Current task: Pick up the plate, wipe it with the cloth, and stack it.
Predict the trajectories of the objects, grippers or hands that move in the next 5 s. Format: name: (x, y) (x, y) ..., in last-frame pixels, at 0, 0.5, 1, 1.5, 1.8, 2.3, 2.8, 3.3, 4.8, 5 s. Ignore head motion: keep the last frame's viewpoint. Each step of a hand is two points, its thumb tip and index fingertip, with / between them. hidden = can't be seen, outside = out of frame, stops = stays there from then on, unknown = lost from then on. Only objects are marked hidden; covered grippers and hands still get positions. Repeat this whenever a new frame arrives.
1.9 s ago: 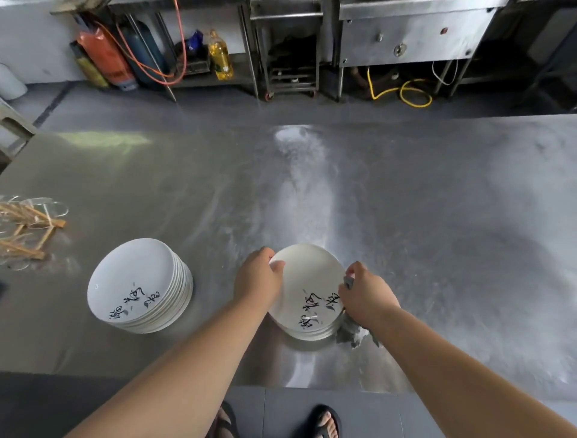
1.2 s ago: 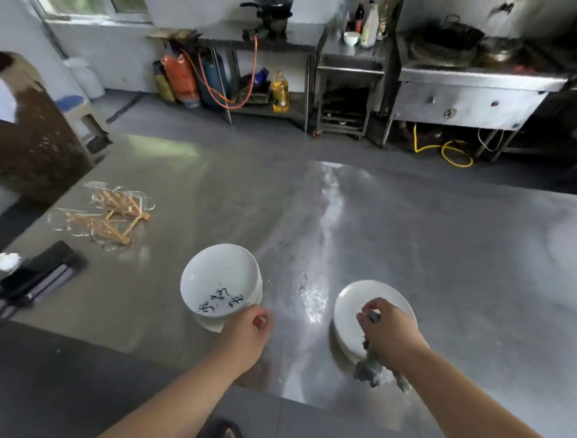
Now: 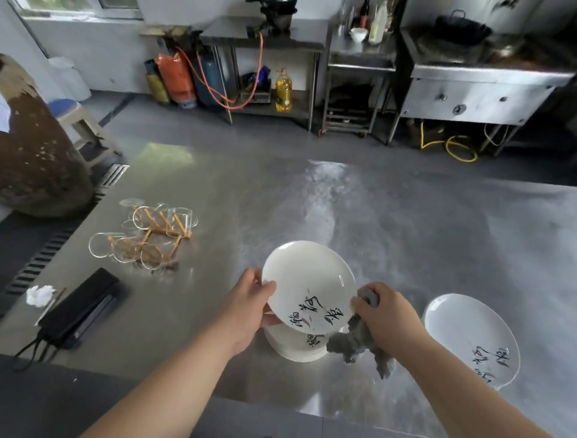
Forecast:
gray cloth: (360, 336) (444, 324) (484, 346) (520, 364) (542, 310) (553, 312) (497, 335) (535, 238) (550, 285) (543, 275)
white plate with calligraphy: (309, 287) (376, 298) (508, 316) (544, 301) outside (549, 283) (522, 265) (561, 326) (532, 219) (541, 217)
left hand: (277, 285)/(271, 284) (346, 320)/(357, 281) (463, 358)/(477, 313) (493, 351)/(500, 285) (517, 365)/(523, 294) (511, 342)/(501, 264) (479, 315)/(490, 252) (484, 329)/(534, 283) (500, 279)/(505, 206) (520, 293)/(515, 207)
right hand: (356, 299)/(358, 302) (461, 272)/(438, 216) (503, 403)/(461, 321) outside/(480, 337) (568, 382)/(515, 279) (553, 408)/(535, 285) outside/(476, 310) (569, 303)/(523, 198) outside/(556, 248) outside/(571, 223)

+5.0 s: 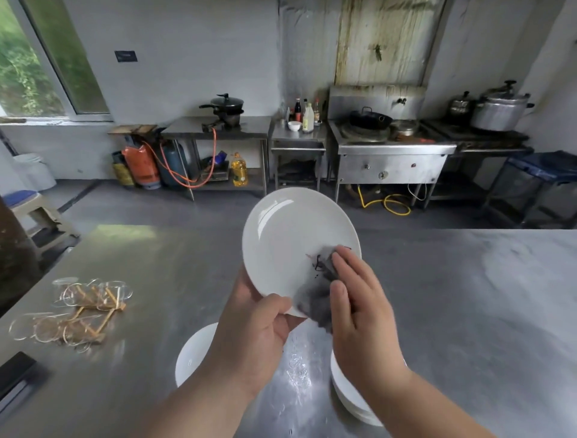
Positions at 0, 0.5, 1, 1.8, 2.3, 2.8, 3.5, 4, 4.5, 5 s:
gray cloth: (317, 291) (330, 277) (305, 296) (349, 263) (319, 277) (312, 306) (355, 244) (316, 283) (306, 287) (279, 280)
white plate with calligraphy: (301, 252) (298, 271) (297, 259) (302, 265) (289, 260) (288, 269) (301, 279) (298, 276) (287, 291) (271, 297)
left hand: (292, 304)/(290, 248) (271, 286)/(283, 257) (286, 283)/(285, 249) (269, 258)/(290, 243) (265, 282)/(271, 256) (267, 290)/(277, 259) (274, 292)/(276, 267) (269, 274)/(291, 264) (258, 285)/(282, 271) (253, 288)/(272, 275)
right hand: (335, 283)/(333, 254) (320, 301)/(331, 253) (294, 321)/(314, 272) (366, 276)/(340, 236) (313, 297)/(324, 255) (324, 307)/(316, 286) (356, 255)/(346, 239) (311, 315)/(327, 250) (299, 316)/(315, 249) (264, 290)/(279, 233)

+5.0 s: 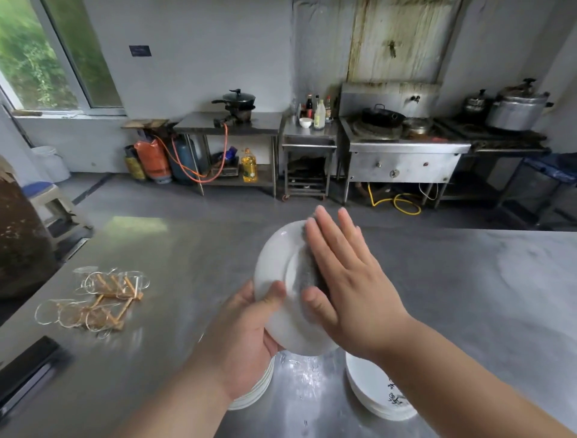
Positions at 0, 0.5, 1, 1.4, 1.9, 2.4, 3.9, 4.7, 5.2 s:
gray cloth: (310, 271) (271, 239) (270, 237) (244, 286) (283, 275) (289, 283) (344, 321) (468, 391) (443, 361)
white plate with calligraphy: (302, 287) (262, 296) (218, 286) (205, 267) (211, 257) (248, 268) (353, 289) (419, 352) (403, 354)
left hand: (286, 277)/(302, 267) (254, 287)/(272, 273) (217, 286)/(235, 270) (198, 266)/(225, 255) (225, 272)/(244, 255) (233, 262)/(261, 254) (323, 288)/(341, 288) (381, 334)/(376, 354) (362, 340)/(359, 328)
right hand: (299, 280)/(308, 226) (278, 249)/(271, 217) (270, 250)/(274, 222) (241, 297)/(259, 260) (272, 277)/(286, 249) (275, 297)/(304, 257) (343, 340)/(357, 296) (451, 359)/(449, 375) (432, 367)/(433, 353)

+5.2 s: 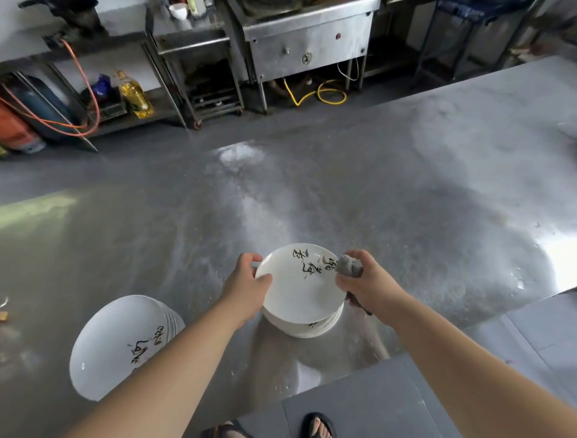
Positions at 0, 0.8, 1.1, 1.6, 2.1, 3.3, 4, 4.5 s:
gray cloth: (350, 268) (348, 264) (273, 274) (164, 311) (169, 324) outside outside outside
white plate with calligraphy: (119, 347) (119, 347) (119, 347) (119, 347) (111, 349) outside outside outside
left hand: (267, 276)/(263, 264) (266, 278)/(256, 276) (187, 285)/(181, 285) (76, 361)/(66, 368) (75, 361)/(62, 380) outside outside outside
right hand: (340, 279)/(340, 263) (338, 269)/(356, 277) (266, 283)/(281, 286) (165, 319)/(171, 320) (162, 337)/(165, 331) outside outside outside

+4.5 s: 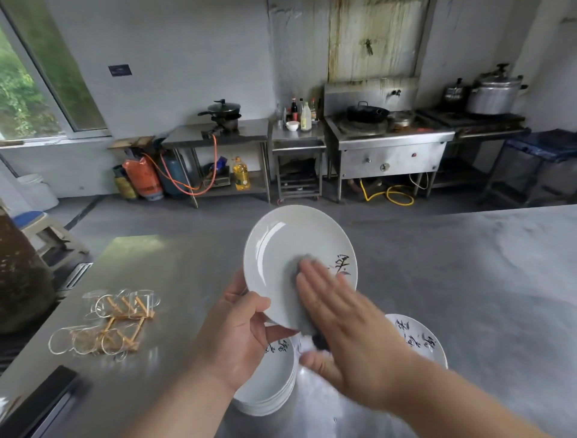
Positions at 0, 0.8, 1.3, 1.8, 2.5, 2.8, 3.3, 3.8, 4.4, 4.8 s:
gray cloth: (306, 303) (348, 356) (373, 267) (389, 259) (378, 296) (380, 297) (402, 268) (415, 279) (395, 280) (397, 261)
white plate with calligraphy: (300, 267) (348, 292) (373, 291) (373, 279) (362, 257) (364, 244) (414, 333) (387, 310) (368, 328) (389, 315)
left hand: (273, 304)/(280, 260) (327, 328)/(323, 282) (345, 326)/(354, 278) (349, 315)/(355, 265) (337, 290)/(346, 247) (346, 279)/(344, 237) (362, 322)/(384, 287) (342, 307)/(352, 284) (329, 271)/(337, 278) (342, 287)/(349, 283)
right hand: (296, 349)/(304, 273) (346, 406)/(336, 320) (371, 308)/(359, 240) (384, 296)/(377, 230) (374, 335)/(369, 269) (377, 322)/(372, 267) (401, 261)/(389, 218) (406, 264)/(411, 270) (383, 272)/(388, 271) (388, 248)/(401, 261)

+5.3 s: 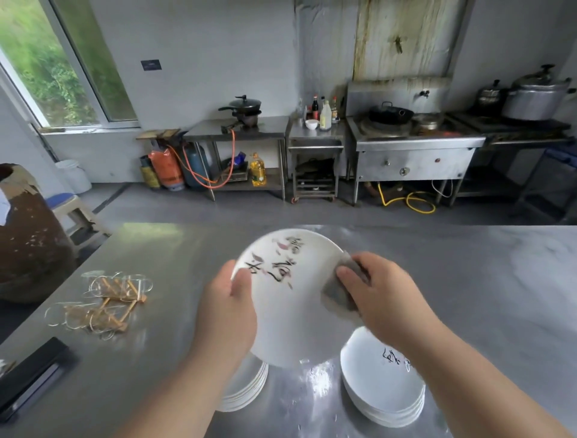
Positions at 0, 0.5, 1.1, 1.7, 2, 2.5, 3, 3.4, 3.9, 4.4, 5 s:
gray cloth: (343, 287) (346, 291) (354, 314) (321, 317) (286, 314) (320, 299) (346, 255) (341, 265) (348, 280) (353, 238) (385, 296)
white plate with calligraphy: (298, 297) (305, 295) (307, 324) (295, 315) (303, 313) (309, 308) (324, 321) (319, 314) (305, 276) (323, 296) (327, 296)
left hand: (240, 268)/(256, 277) (251, 279)/(266, 286) (264, 277)/(274, 281) (269, 293)/(290, 289) (282, 290)/(292, 275) (289, 290)/(305, 277) (299, 307)/(320, 286) (296, 293)/(318, 276) (281, 272)/(302, 255) (294, 269)/(325, 267) (308, 287)/(330, 282)
right hand: (342, 268)/(352, 284) (347, 281)/(348, 291) (353, 306)/(354, 319) (329, 320)/(317, 289) (290, 320)/(297, 264) (322, 297)/(326, 252) (353, 266)/(338, 244) (351, 278)/(338, 238) (348, 292)/(358, 249) (368, 251)/(359, 223) (366, 304)/(392, 269)

